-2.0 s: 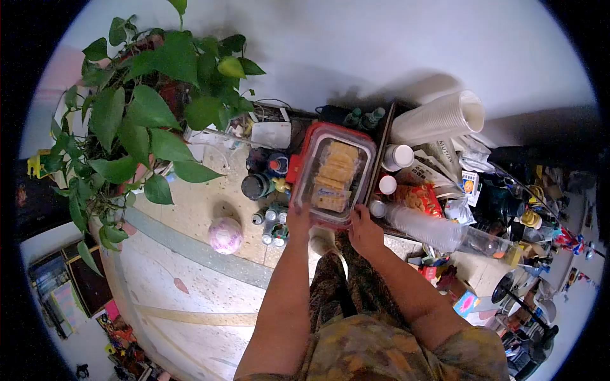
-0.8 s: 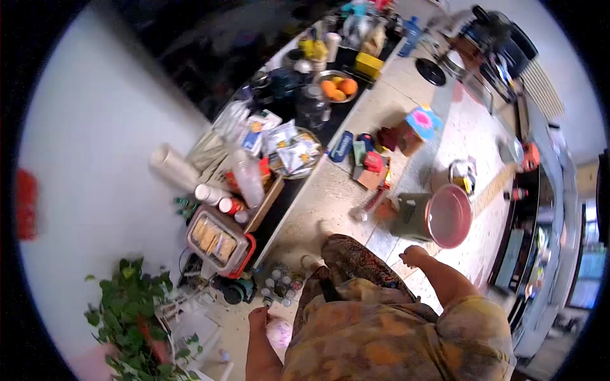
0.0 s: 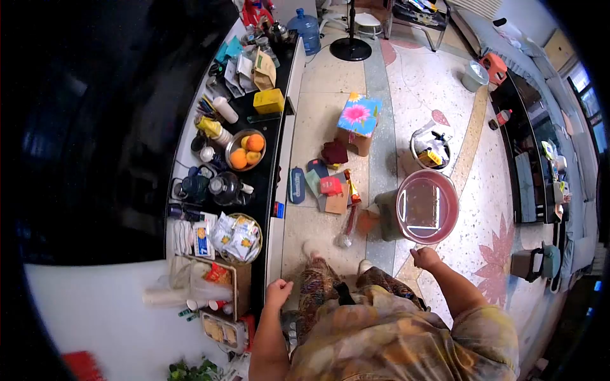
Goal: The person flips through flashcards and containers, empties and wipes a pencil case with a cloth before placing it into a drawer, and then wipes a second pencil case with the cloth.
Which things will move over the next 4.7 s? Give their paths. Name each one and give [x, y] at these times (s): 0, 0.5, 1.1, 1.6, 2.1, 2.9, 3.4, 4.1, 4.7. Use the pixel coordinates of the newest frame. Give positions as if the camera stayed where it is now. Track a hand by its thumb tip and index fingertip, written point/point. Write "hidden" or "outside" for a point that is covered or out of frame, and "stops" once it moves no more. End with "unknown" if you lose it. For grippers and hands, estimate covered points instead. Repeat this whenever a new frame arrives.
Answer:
left hand: [290, 282]/[287, 288] [262, 234]/[256, 237] [291, 180]/[288, 183] [335, 86]/[329, 85] [311, 72]/[306, 74] [292, 54]/[293, 57] [319, 83]/[311, 90] [313, 114]/[295, 113] [328, 120]/[307, 122]
right hand: [411, 254]/[415, 262] [379, 211]/[384, 213] [385, 160]/[389, 161] [413, 114]/[415, 118] [389, 78]/[396, 83] [342, 24]/[344, 28] [318, 45]/[314, 48] [306, 68]/[303, 72] [307, 79]/[301, 81]

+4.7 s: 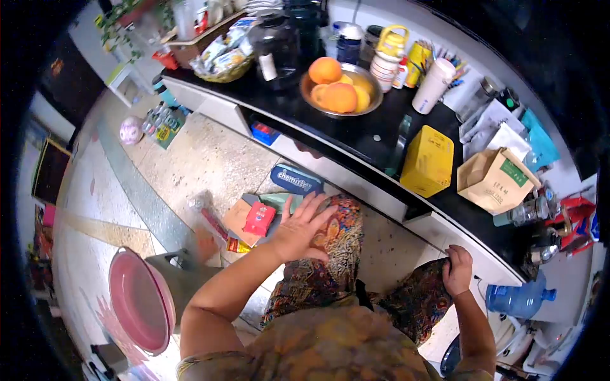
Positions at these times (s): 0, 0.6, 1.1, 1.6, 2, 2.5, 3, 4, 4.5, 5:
blue 'chemistry' pencil case: [296, 179] [296, 179] [296, 179] [298, 177] [281, 171] [217, 213] [223, 252] [230, 250] [239, 247] [241, 246]
small light-blue flashcard: hidden hidden hidden hidden hidden [212, 225] [255, 207] stops
left hand: [324, 260]/[336, 210] [263, 233]/[258, 222] [294, 190]/[292, 186] [298, 181]/[289, 188] [278, 168]/[272, 174] [210, 216]/[209, 213] [209, 252]/[212, 248] [217, 250]/[232, 241] [233, 245]/[240, 238] [227, 264]/[235, 251]
right hand: [450, 265]/[451, 251] [426, 248]/[422, 231] [449, 245]/[452, 237] [447, 233]/[448, 231] [445, 235]/[447, 231] [436, 232]/[438, 224] unknown

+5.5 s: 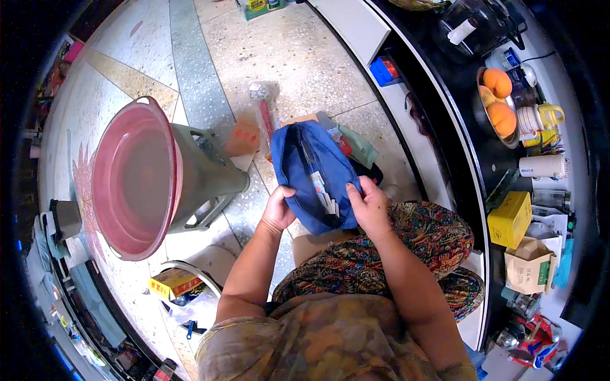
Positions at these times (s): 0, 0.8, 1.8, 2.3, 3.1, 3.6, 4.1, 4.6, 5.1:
blue 'chemistry' pencil case: [315, 177] [336, 180] [341, 180] [360, 175] [421, 158] [409, 152] [402, 155] [407, 152] [416, 150]
small light-blue flashcard: [333, 135] [333, 135] [333, 135] [333, 135] [333, 135] [332, 132] [380, 118] [364, 159] hidden
bunch of small flashcards: [324, 195] [338, 191] [342, 194] [416, 160] stops
left hand: [291, 190]/[308, 177] [317, 202]/[322, 178] [308, 194]/[320, 174] [345, 185]/[349, 168] [334, 138]/[324, 128] [333, 134]/[328, 128] [380, 122]/[376, 111] [371, 129]/[369, 122] [334, 174]/[321, 180]
right hand: [348, 188]/[353, 186] [347, 190]/[351, 178] [354, 191]/[357, 188] [384, 175]/[397, 152] [435, 168]/[437, 163] [425, 160]/[428, 157] [414, 160]/[418, 159] [423, 159]/[424, 155] [430, 158]/[432, 154]

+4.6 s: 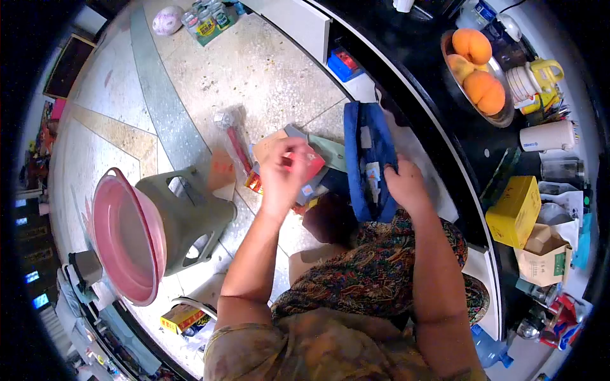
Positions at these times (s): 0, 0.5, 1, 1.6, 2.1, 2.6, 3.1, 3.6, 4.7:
blue 'chemistry' pencil case: [370, 162] [380, 157] [376, 154] [375, 155] [363, 156] [290, 190] [260, 235] [275, 239] [276, 232]
small light-blue flashcard: [307, 190] hidden hidden hidden [290, 202] [291, 212] hidden hidden hidden
small flashcard with flower picture: [366, 137] [366, 137] [366, 137] [366, 137] [366, 137] hidden hidden hidden [268, 206]
left hand: [309, 154]/[307, 146] [311, 189]/[301, 197] [303, 191]/[291, 193] [305, 190]/[294, 191] [292, 199]/[286, 198] [289, 222]/[285, 215] [244, 207]/[239, 192] [270, 206]/[267, 198] [268, 220]/[264, 207]
right hand: [388, 166]/[392, 159] [397, 163]/[401, 157] [395, 164]/[397, 158] [394, 164]/[396, 156] [379, 164]/[385, 155] [312, 194]/[313, 179] [284, 242]/[287, 227] [300, 243]/[298, 225] [305, 228]/[306, 210]

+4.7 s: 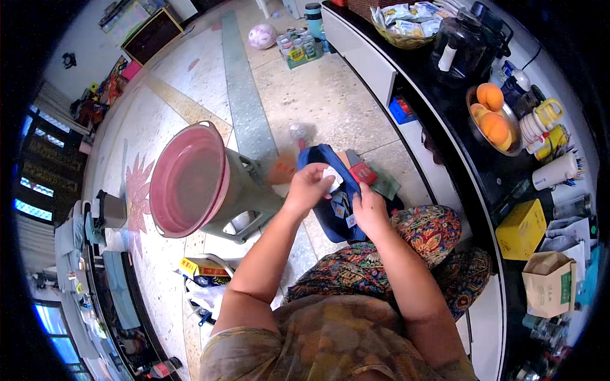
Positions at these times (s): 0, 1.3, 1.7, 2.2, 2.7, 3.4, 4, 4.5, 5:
blue 'chemistry' pencil case: [333, 195] [333, 190] [333, 191] [334, 190] [337, 190] [334, 189] [330, 192] [326, 198] [321, 203]
small flashcard with flower picture: [332, 178] [310, 197] [285, 203] [176, 282] hidden hidden hidden hidden hidden
bunch of small flashcards: [339, 205] [339, 205] [339, 205] [339, 205] [339, 205] [339, 205] [339, 205] [337, 212] [334, 219]
left hand: [333, 179]/[332, 171] [297, 177]/[322, 184] [270, 187]/[292, 193] [172, 275]/[177, 270] [188, 301]/[194, 299] [197, 305]/[196, 300] [169, 261]/[164, 253] [332, 212]/[333, 201] [328, 213]/[324, 204]
right hand: [356, 196]/[359, 186] [353, 197]/[356, 184] [351, 194]/[355, 185] [351, 191]/[353, 180] [354, 192]/[356, 183] [352, 190]/[356, 181] [347, 193]/[352, 186] [345, 200]/[350, 194] [342, 197]/[346, 193]

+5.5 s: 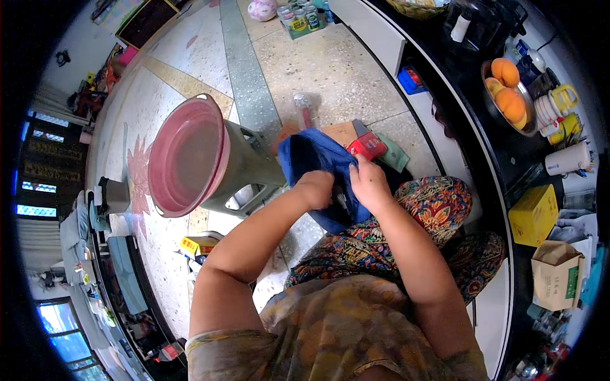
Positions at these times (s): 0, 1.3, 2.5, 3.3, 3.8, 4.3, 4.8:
blue 'chemistry' pencil case: [323, 178] [328, 167] [336, 163] [331, 168] [328, 164] [326, 166] [331, 163]
bunch of small flashcards: [338, 197] [339, 185] [192, 287] hidden hidden hidden hidden
small picture flashcard: hidden hidden [343, 198] [343, 198] [335, 192] [326, 185] [316, 178]
left hand: [327, 198]/[324, 190] [341, 192]/[337, 186] [194, 288]/[194, 293] [247, 211]/[251, 196] [338, 193]/[335, 183] [340, 202]/[337, 200] [318, 185]/[312, 181]

